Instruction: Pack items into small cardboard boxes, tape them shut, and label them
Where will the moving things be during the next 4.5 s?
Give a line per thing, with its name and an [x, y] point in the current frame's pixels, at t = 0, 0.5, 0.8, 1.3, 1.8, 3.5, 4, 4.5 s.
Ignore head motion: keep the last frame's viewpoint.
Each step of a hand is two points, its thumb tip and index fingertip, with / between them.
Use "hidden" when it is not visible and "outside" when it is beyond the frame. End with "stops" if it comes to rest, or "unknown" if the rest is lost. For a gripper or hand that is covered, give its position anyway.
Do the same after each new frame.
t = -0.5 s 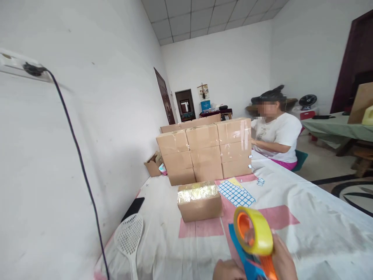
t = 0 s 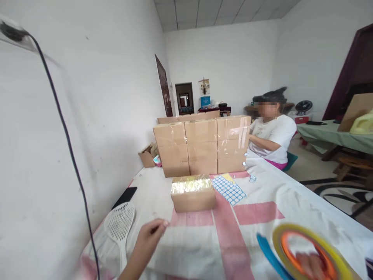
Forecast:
orange and blue tape dispenser with yellow tape: [255, 219] [265, 208] stops
small white and blue label sticker: hidden hidden hidden hidden hidden hidden [242, 163] [222, 168]
strip of clear tape: [159, 217] [172, 205] [184, 210] [196, 213] [195, 187] hidden hidden hidden
left hand: [169, 220]/[165, 232] [167, 202]/[169, 210] [181, 208]/[180, 212] [199, 221]/[199, 223] [187, 210]/[182, 199] [205, 203]/[198, 188] [204, 202]/[197, 189] [200, 198]/[195, 188]

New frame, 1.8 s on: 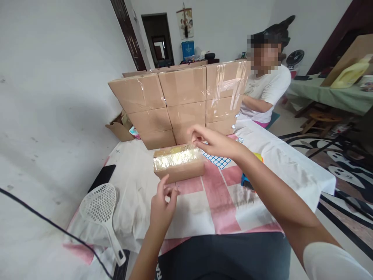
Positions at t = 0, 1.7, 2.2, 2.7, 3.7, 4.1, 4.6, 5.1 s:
small cardboard box: [179, 163] [176, 162] [175, 162] [175, 161] [201, 140] [281, 152] [266, 138] [254, 127]
small white and blue label sticker: hidden hidden [233, 127] [211, 135] [254, 142] [255, 136] [256, 132] [257, 129]
left hand: [175, 188]/[169, 176] [195, 174]/[186, 160] [193, 174]/[185, 160] [190, 170]/[183, 160] unknown
right hand: [196, 142]/[187, 136] [218, 144]/[221, 142] [226, 122]/[229, 122] [212, 133]/[212, 131] [251, 141]/[254, 123] [310, 159]/[314, 151] unknown

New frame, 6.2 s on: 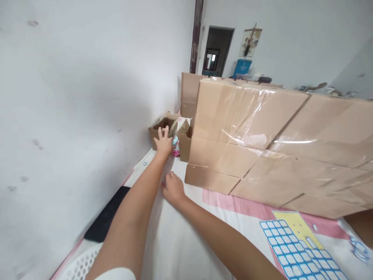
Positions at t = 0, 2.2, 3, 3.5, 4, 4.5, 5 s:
small cardboard box: [162, 132] outside outside outside outside outside outside
pink and white pouch: [175, 146] hidden outside outside outside outside outside
right hand: [163, 182]/[163, 180] outside outside/[352, 265] outside unknown

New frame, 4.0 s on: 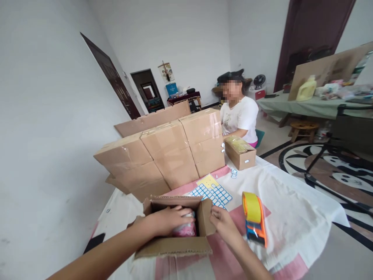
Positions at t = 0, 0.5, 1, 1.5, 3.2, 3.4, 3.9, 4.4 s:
small cardboard box: [175, 228] [167, 247] [164, 256] [168, 249] [169, 243] [171, 245] [174, 238] [176, 235]
pink and white pouch: [184, 226] [184, 235] [177, 235] [179, 233] [172, 241] [172, 241] hidden hidden
left hand: [173, 230]/[195, 222] [171, 244]/[193, 230] [160, 243]/[185, 231] [166, 242]/[183, 225] unknown

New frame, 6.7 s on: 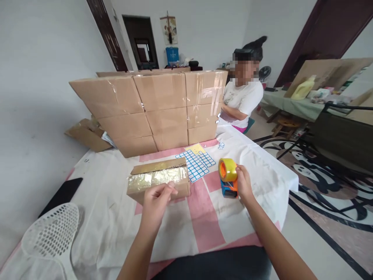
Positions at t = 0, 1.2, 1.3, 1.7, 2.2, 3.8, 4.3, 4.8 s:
small cardboard box: [159, 180] [159, 180] [159, 180] [159, 183] [159, 183] [149, 187] [181, 150] [250, 147]
strip of clear tape: [177, 185] [175, 174] [175, 173] [169, 167] hidden hidden hidden hidden
left hand: [174, 185]/[175, 196] [170, 195]/[170, 202] [166, 196]/[167, 201] [175, 187]/[178, 181] [177, 189]/[182, 181] unknown
right hand: [238, 169]/[235, 170] [182, 155]/[178, 153] [184, 152]/[179, 147] [170, 162]/[163, 158] [205, 145]/[205, 141] [186, 183]/[184, 174] [226, 161]/[228, 142] [263, 157]/[266, 148]

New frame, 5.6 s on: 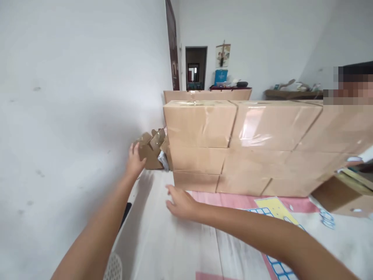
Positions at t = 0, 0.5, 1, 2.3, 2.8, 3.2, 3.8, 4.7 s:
small cardboard box: [150, 152] [155, 148] [158, 156] [137, 248] hidden hidden hidden hidden
white Super Meal snack packet: [163, 159] hidden hidden [211, 248] hidden hidden hidden outside
left hand: [146, 158]/[140, 146] [161, 158]/[159, 154] [167, 153]/[163, 149] outside unknown

